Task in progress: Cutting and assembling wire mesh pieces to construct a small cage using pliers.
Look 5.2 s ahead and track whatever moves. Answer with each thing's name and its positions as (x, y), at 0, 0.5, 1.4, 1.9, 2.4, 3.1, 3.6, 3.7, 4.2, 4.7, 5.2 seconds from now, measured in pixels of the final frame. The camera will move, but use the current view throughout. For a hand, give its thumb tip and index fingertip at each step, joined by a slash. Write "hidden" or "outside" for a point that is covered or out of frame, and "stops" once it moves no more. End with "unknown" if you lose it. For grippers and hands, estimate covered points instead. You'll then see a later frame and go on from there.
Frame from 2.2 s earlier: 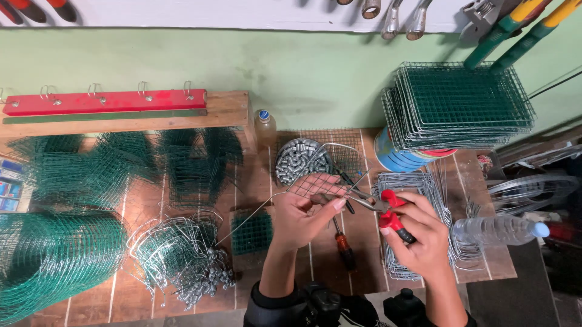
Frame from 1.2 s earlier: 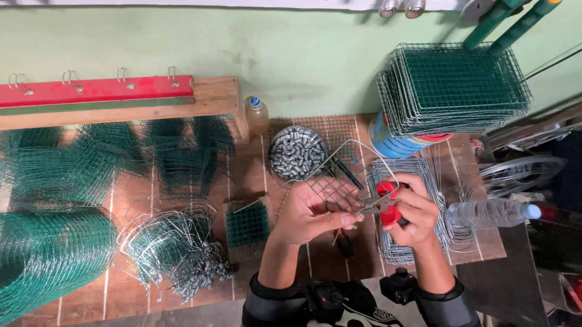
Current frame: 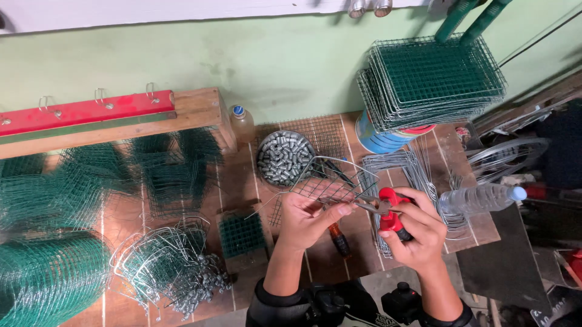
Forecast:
red-handled long-nose pliers: (385, 210) (388, 213) (381, 219) (377, 222) (373, 227) (405, 226) (412, 223) (413, 223) (410, 189) (397, 156) (427, 137)
small wire mesh piece with bent wire frame: (322, 189) (324, 192) (322, 197) (331, 210) (317, 219) (339, 205) (351, 199) (353, 199) (352, 180) (340, 180) (345, 172)
left hand: (344, 208)/(340, 188) (346, 210)/(343, 193) (340, 199)/(339, 190) (345, 193)/(340, 193) (336, 196)/(332, 196) (356, 231)/(341, 167) (371, 225)/(353, 171) (376, 225)/(360, 172) (368, 204)/(341, 155) (360, 205)/(337, 157) (358, 226)/(361, 187)
right hand: (374, 227)/(391, 215) (379, 230)/(393, 217) (370, 232)/(383, 225) (366, 236)/(377, 231) (365, 244)/(376, 240) (405, 236)/(418, 231) (412, 229)/(425, 226) (411, 228)/(425, 226) (399, 211)/(395, 205) (369, 187)/(394, 204) (393, 161)/(404, 171)

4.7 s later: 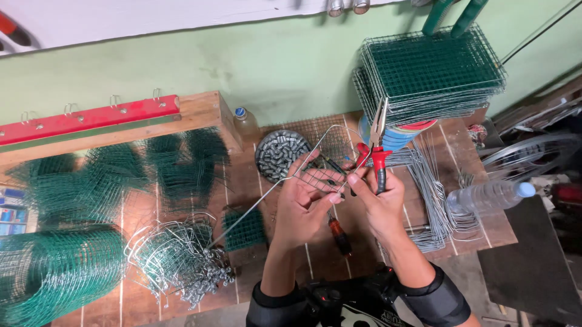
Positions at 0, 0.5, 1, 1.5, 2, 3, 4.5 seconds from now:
red-handled long-nose pliers: (376, 149) (406, 129) (385, 142) (389, 140) (416, 161) (432, 181) (410, 140)
small wire mesh piece with bent wire frame: (321, 173) (329, 166) (322, 176) (330, 183) (305, 181) (321, 170) (348, 153)
left hand: (337, 195)/(315, 151) (336, 215)/(338, 177) (322, 196)/(312, 164) (337, 212)/(326, 176) (316, 188)/(309, 172) (320, 184)/(317, 159) (359, 179)/(349, 152)
right hand: (352, 179)/(375, 195) (375, 154)/(385, 163) (371, 171)/(392, 185) (369, 166)/(388, 183) (379, 182)/(403, 202) (407, 186)/(425, 181) (366, 177)/(388, 186)

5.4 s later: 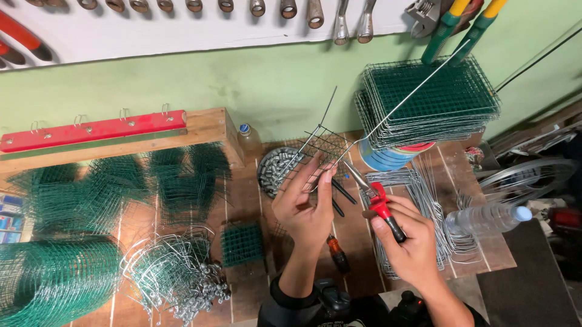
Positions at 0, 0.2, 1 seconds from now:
right hand: (374, 219)/(371, 212) (370, 224)/(371, 215) (377, 221)/(386, 221)

